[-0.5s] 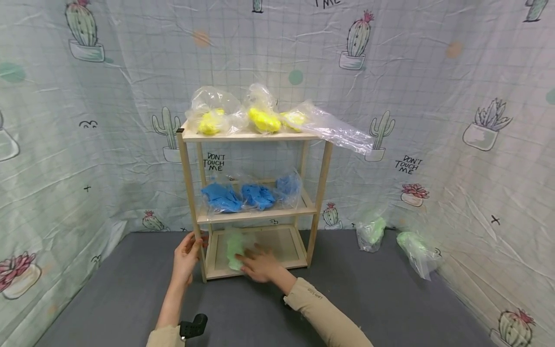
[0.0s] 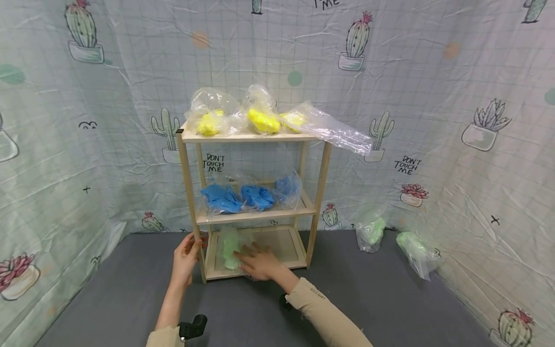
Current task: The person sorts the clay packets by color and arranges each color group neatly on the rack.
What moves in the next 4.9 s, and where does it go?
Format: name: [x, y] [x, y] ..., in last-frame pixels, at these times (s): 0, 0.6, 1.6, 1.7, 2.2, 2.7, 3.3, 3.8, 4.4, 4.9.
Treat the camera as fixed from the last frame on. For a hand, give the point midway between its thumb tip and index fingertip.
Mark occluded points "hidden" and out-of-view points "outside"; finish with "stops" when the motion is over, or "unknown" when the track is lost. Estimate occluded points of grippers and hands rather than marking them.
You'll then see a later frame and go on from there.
green clay packet in clear bag: [415, 251] [415, 251] [415, 251] [412, 247] [413, 248] [407, 251] [405, 257] [403, 263] [383, 269] [354, 273]
right hand: [234, 260] [260, 262] [401, 243] [409, 242] [417, 241] [408, 253] [406, 259] [408, 266] [385, 275] [356, 279]

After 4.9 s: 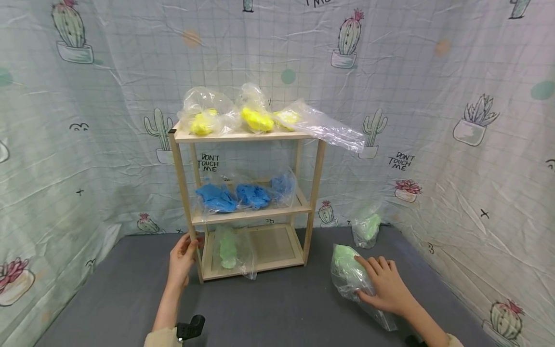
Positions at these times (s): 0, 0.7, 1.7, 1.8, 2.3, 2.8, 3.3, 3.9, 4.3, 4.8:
green clay packet in clear bag: [349, 269] [289, 264] [250, 244] [250, 244] [249, 243] [248, 243] [249, 242] [250, 243] stops
right hand: [352, 275] [293, 267] [253, 236] [251, 236] [251, 237] [248, 240] [246, 245] [248, 246] [256, 249] [299, 253]

